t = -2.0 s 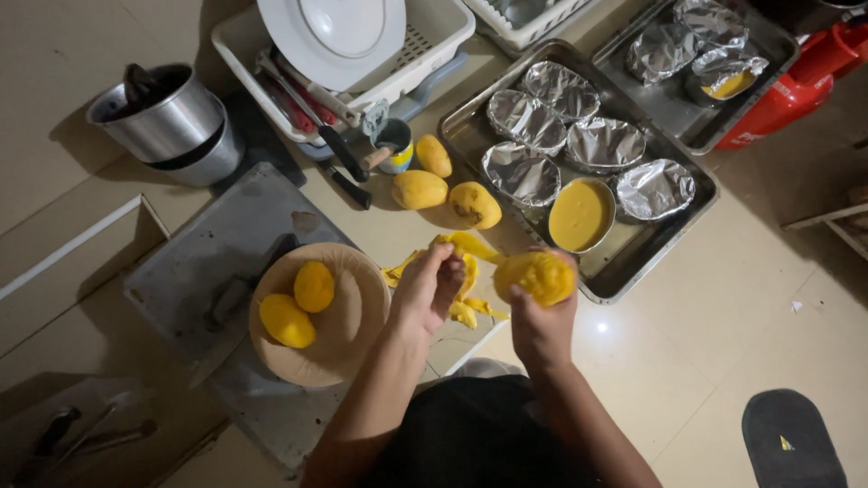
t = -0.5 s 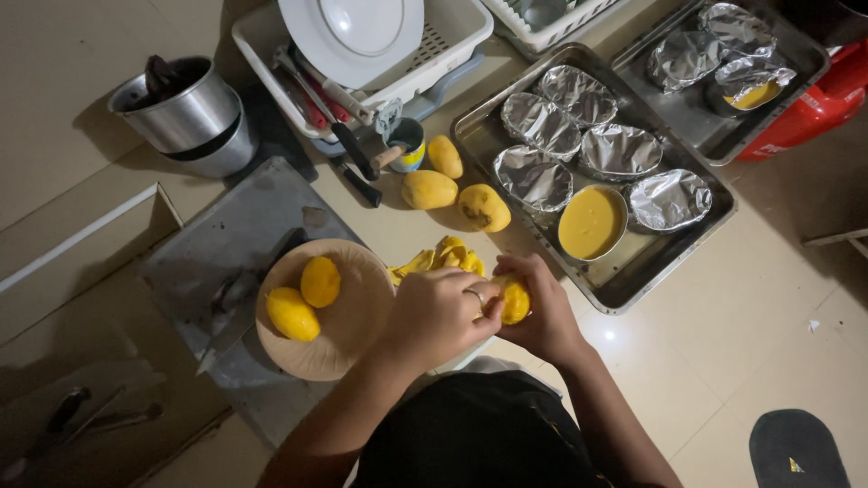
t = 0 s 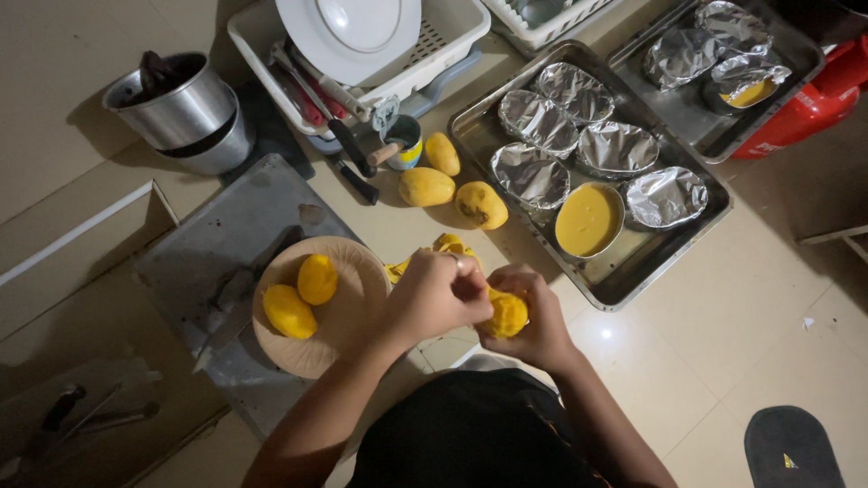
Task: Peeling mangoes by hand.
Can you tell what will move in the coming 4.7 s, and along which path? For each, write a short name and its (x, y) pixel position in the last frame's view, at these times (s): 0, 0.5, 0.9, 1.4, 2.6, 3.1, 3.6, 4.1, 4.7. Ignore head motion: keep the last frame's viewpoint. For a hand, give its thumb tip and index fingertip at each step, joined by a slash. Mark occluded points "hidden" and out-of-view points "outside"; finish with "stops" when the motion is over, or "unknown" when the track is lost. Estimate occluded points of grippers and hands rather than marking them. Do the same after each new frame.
partly peeled yellow mango: (506, 313) (559, 280) (572, 279) (504, 315) (487, 350) (512, 322) (506, 340) (566, 308) (504, 336)
strip of mango peel: (490, 291) (485, 275) (445, 291) (447, 277) hidden hidden hidden hidden hidden
left hand: (487, 302)/(481, 294) (458, 274)/(452, 284) (446, 288)/(438, 293) (465, 275)/(455, 266) (463, 338)/(452, 332) (473, 292)/(480, 302) (487, 325)/(477, 328) (461, 278)/(449, 303) (482, 329)/(467, 325)
right hand: (477, 332)/(502, 287) (563, 287)/(577, 254) (555, 297)/(578, 249) (479, 335)/(520, 295) (480, 368)/(478, 320) (481, 345)/(531, 300) (480, 369)/(507, 313) (527, 324)/(593, 284) (483, 365)/(504, 315)

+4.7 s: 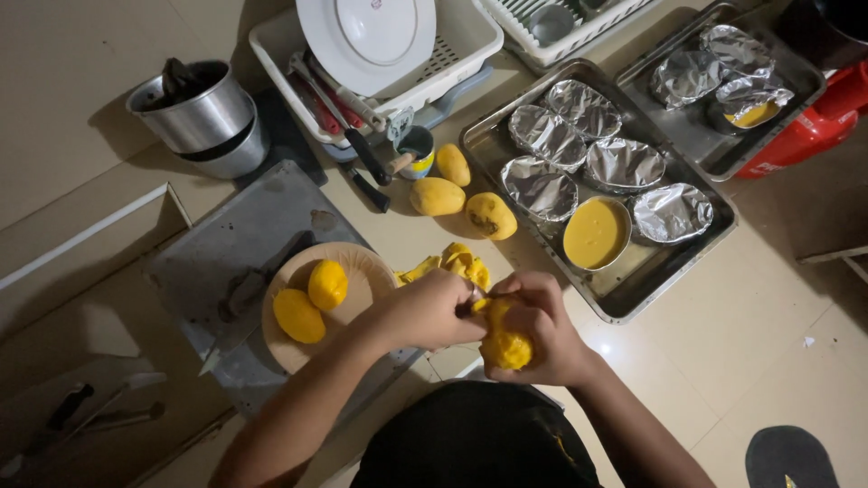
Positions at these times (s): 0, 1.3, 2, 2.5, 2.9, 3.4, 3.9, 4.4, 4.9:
partly peeled yellow mango: (506, 338) (589, 258) (521, 285) (528, 285) (492, 275) (495, 265) (508, 266) (514, 270) (504, 275)
left hand: (484, 330)/(469, 326) (468, 291)/(448, 313) (460, 292)/(440, 296) (473, 299)/(468, 293) (491, 290)/(484, 262) (487, 279)/(478, 248) (490, 281)/(477, 249) (486, 279)/(481, 269) (482, 291)/(466, 290)
right hand: (485, 366)/(507, 317) (625, 258)/(586, 209) (551, 263)/(517, 254) (562, 256)/(532, 242) (518, 254)/(497, 243) (508, 259)/(501, 242) (500, 267)/(509, 245) (501, 273)/(515, 250) (488, 282)/(502, 259)

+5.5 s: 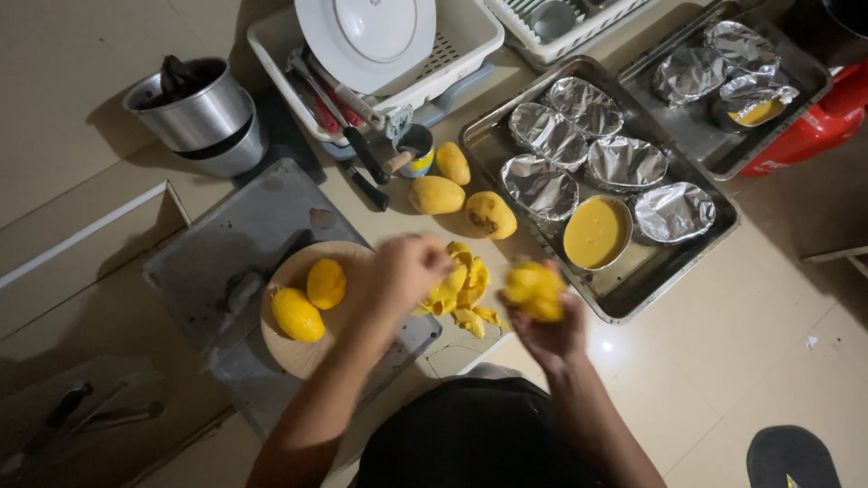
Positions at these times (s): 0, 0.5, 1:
left hand: (450, 266)/(445, 269) (507, 290)/(480, 275) (495, 306)/(477, 305)
right hand: (560, 296)/(545, 266) (535, 299)/(535, 267) (538, 318)/(531, 284)

